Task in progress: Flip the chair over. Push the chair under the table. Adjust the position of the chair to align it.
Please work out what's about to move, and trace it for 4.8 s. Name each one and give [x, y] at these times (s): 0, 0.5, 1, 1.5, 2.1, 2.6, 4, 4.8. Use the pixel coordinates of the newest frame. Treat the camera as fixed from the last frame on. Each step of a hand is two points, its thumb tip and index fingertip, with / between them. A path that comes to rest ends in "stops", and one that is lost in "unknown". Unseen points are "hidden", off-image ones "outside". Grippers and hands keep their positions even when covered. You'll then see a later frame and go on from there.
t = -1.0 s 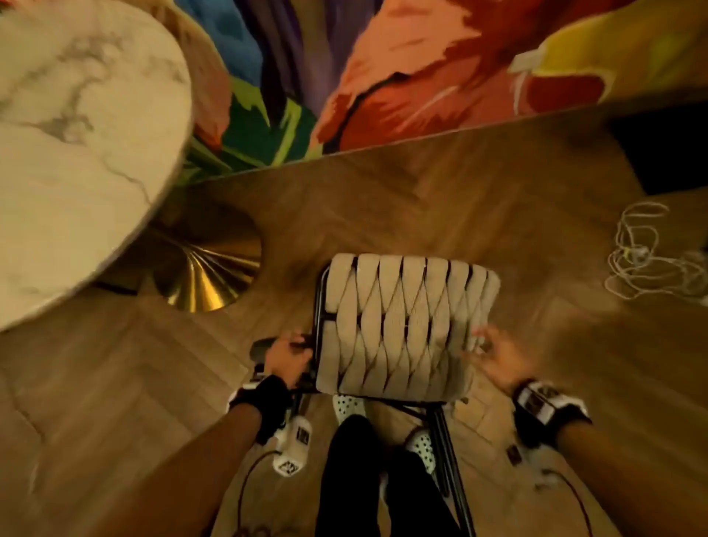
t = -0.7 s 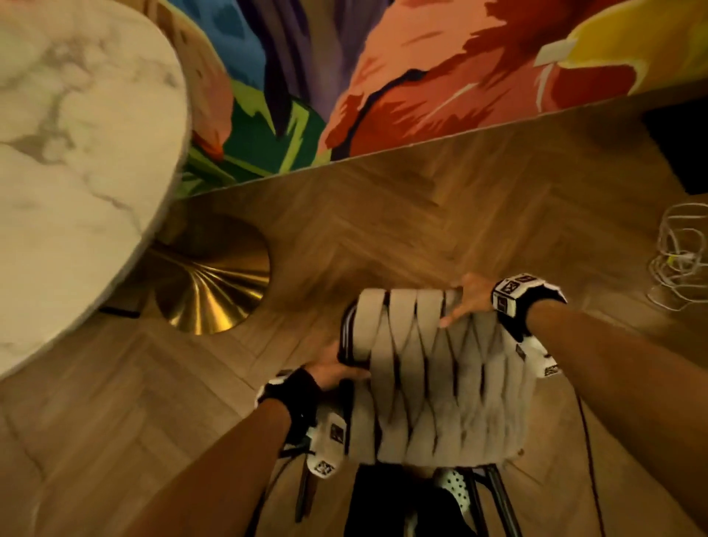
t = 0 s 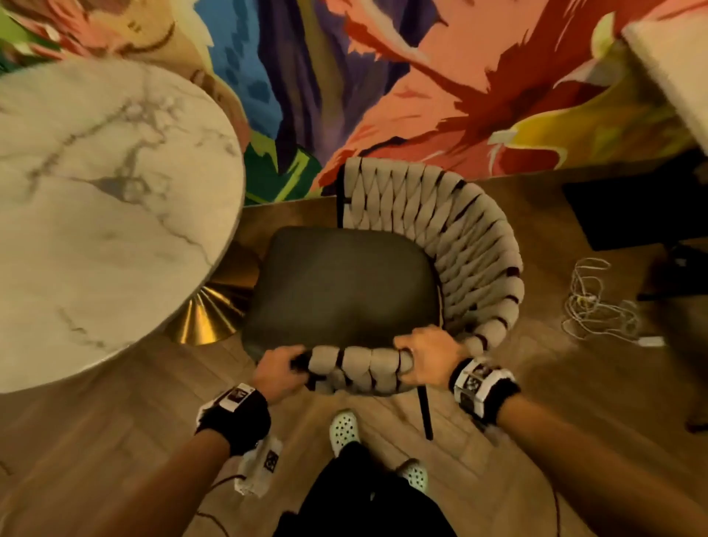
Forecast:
woven beige armchair with dark seat: [387, 282] [395, 340] hidden hidden [332, 225] [333, 212] [320, 210] [320, 210]
left hand: [310, 375]/[316, 365] [319, 473]/[323, 475] unknown
right hand: [399, 379]/[398, 361] [425, 480]/[412, 449] unknown

